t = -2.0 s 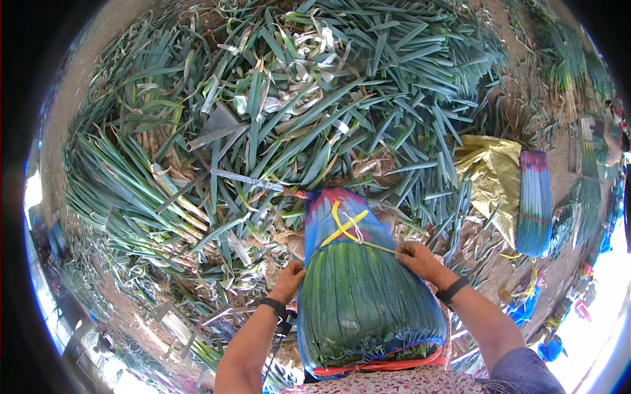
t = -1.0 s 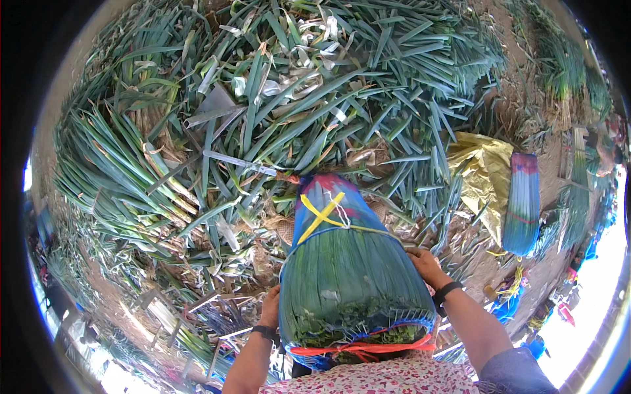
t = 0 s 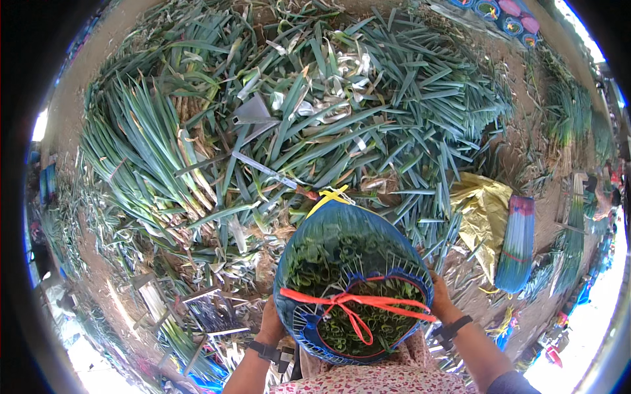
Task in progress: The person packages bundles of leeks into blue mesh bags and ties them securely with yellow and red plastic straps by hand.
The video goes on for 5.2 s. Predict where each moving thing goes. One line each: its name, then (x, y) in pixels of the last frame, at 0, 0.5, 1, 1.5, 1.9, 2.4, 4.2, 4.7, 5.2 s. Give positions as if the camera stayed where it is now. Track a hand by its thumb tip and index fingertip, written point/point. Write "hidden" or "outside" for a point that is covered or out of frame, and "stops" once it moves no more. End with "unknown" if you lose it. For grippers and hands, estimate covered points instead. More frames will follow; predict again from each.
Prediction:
leek bundle in blue mesh bag: (353, 281) (358, 283) (360, 283) (359, 281) (354, 266) (357, 253) (360, 286) (351, 287) (352, 284)
yellow plastic strap: (331, 197) (343, 221) (344, 220) (336, 217) (326, 185) (333, 166) (329, 225) (330, 237) (326, 233)
left hand: (293, 303)/(294, 296) (302, 269)/(300, 269) (301, 267)/(301, 275) (287, 302)/(291, 298) (287, 284)/(291, 280) (284, 289)/(294, 287) (303, 270)/(301, 275) (308, 300)/(301, 306) (307, 292)/(302, 289)
right hand: (418, 276)/(413, 275) (386, 240)/(388, 238) (390, 239)/(390, 237) (423, 271)/(420, 269) (413, 247)/(408, 249) (411, 254)/(415, 244) (387, 244)/(390, 245) (394, 280)/(404, 283) (391, 285)/(401, 287)

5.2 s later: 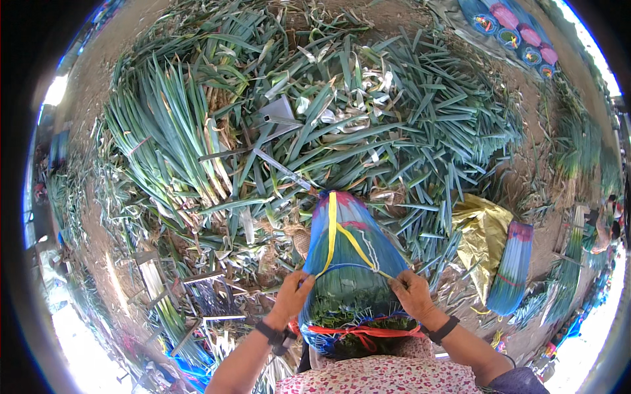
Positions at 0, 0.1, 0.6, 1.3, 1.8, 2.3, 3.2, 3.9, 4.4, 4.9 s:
leek bundle in blue mesh bag: (355, 278) (356, 276) (357, 283) (369, 285) (374, 283) (371, 275) (358, 280) (337, 276) (355, 278) (357, 273)
yellow plastic strap: (337, 230) (342, 226) (358, 229) (351, 215) (322, 250) (332, 233) (352, 223) (405, 251) (380, 231) (387, 226)
left hand: (313, 281)/(308, 279) (328, 263)/(321, 256) (354, 247)/(350, 241) (357, 238)/(357, 252) (333, 268)/(342, 267) (331, 250)/(335, 262) (335, 236)/(330, 262) (402, 265)/(397, 256) (330, 315)/(331, 310) (335, 304)/(337, 300)
right hand: (390, 282)/(399, 286) (391, 279)/(400, 283) (383, 271)/(388, 275) (383, 263)/(385, 265) (408, 287)/(404, 282) (400, 274)/(396, 273) (391, 307)/(387, 310) (373, 272)/(353, 270) (385, 239)/(400, 252) (391, 228)/(406, 244)

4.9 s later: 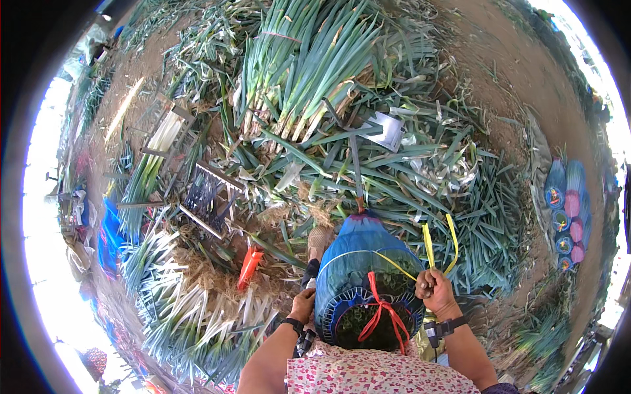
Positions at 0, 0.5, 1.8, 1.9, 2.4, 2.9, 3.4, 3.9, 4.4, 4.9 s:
leek bundle in blue mesh bag: (369, 282) (366, 283) (358, 296) (357, 297) (357, 301) (364, 302) (357, 295) (363, 293) (343, 290) (348, 290)
yellow plastic strap: (432, 264) (427, 262) (406, 289) (406, 291) (397, 297) (411, 309) (405, 303) (430, 319) (432, 287) (418, 286)
left hand: (317, 293)/(318, 290) (316, 302)/(315, 303) (305, 261)/(300, 260) (302, 263)/(297, 262) (317, 292)/(304, 299) (338, 271)/(334, 264) (334, 261)/(328, 260) (341, 294)/(340, 292) (294, 302)/(296, 298) (299, 307)/(300, 304)
right hand: (433, 267)/(433, 284) (430, 268)/(428, 283) (406, 295)/(404, 310) (403, 297)/(401, 312) (393, 304)/(391, 317) (407, 319)/(401, 335) (403, 314)/(397, 330) (424, 329)/(420, 343) (436, 299)/(436, 315) (421, 296)/(422, 311)

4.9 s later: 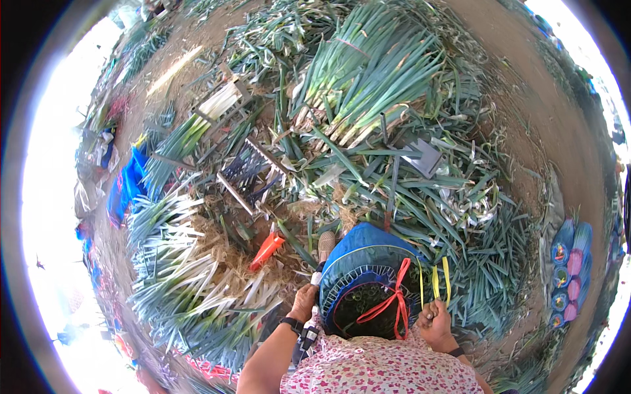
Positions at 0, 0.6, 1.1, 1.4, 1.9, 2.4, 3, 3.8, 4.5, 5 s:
leek bundle in blue mesh bag: (372, 283) (386, 289) (383, 283) (379, 298) (364, 298) (368, 292) (367, 276) (369, 286) (368, 301) (368, 295)
yellow plastic strap: (436, 290) (452, 281) (433, 278) (415, 255) (416, 266) (428, 269) (416, 249) (443, 232) (436, 286) (428, 283)
left hand: (318, 292)/(319, 290) (328, 303)/(318, 306) (317, 267)/(318, 263) (376, 270)/(385, 270) (396, 270)/(382, 267) (422, 270)/(405, 271) (411, 249)/(395, 246) (438, 227)/(422, 221) (433, 281)/(420, 270) (420, 278)/(412, 266)
right hand: (437, 299)/(435, 313) (449, 288)/(443, 303) (426, 282)/(408, 289) (418, 265)/(406, 261) (397, 327)/(404, 325) (343, 319)/(340, 313) (339, 311)/(330, 301) (302, 293)/(304, 292) (314, 300)/(316, 296) (321, 299)/(320, 295)

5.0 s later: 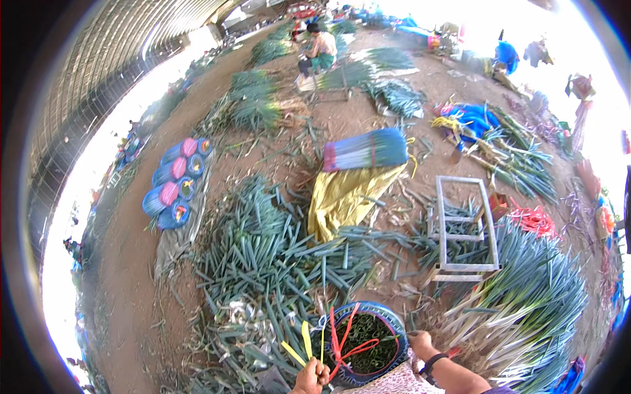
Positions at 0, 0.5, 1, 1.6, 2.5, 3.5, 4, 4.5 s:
leek bundle in blue mesh bag: (363, 342) (362, 341) (361, 346) (354, 350) (333, 346) (360, 346) (350, 356) (343, 360)
yellow plastic strap: (308, 351) (298, 350) (300, 361) (300, 368) (285, 363) (314, 338) (315, 327) (287, 342)
left hand: (313, 358)/(316, 373) (299, 358)/(304, 375) (301, 371)/(305, 388) (303, 378)/outside (289, 366)/(303, 375) (395, 359)/(397, 357) (376, 363)/(384, 364) (370, 375)/(376, 376)
right hand: (405, 335)/(405, 336) (407, 341)/(408, 335) (402, 327)/(403, 325) (405, 327)/(404, 333) (327, 376)/(312, 374) (318, 337)/(332, 335) (321, 323)/(331, 319) (294, 342)/(310, 344)

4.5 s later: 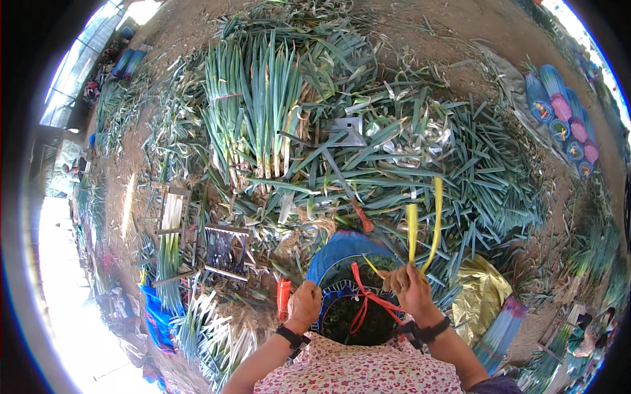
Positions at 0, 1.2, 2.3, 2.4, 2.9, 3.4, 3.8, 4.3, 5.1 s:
leek bundle in blue mesh bag: (355, 288) (344, 292) (341, 295) (340, 297) (347, 300) (353, 292) (356, 295) (363, 306) (350, 302)
yellow plastic strap: (413, 251) (437, 251) (404, 263) (412, 263) (428, 279) (429, 282) (433, 288) (454, 302) (448, 259)
left hand: (318, 288)/(313, 290) (320, 332)/(317, 326) (323, 323)/(328, 319) (310, 320)/(326, 314) (330, 324)/(326, 328) (309, 300)/(309, 300) (311, 301)/(313, 306) (329, 323)/(324, 326) (396, 297)/(380, 304)
right hand: (411, 265)/(397, 277) (442, 257)/(441, 281) (411, 271)/(414, 293) (417, 272)/(420, 294) (432, 288)/(432, 311) (429, 291)/(428, 311) (429, 299)/(425, 320) (455, 307)/(447, 329) (428, 271)/(416, 278)

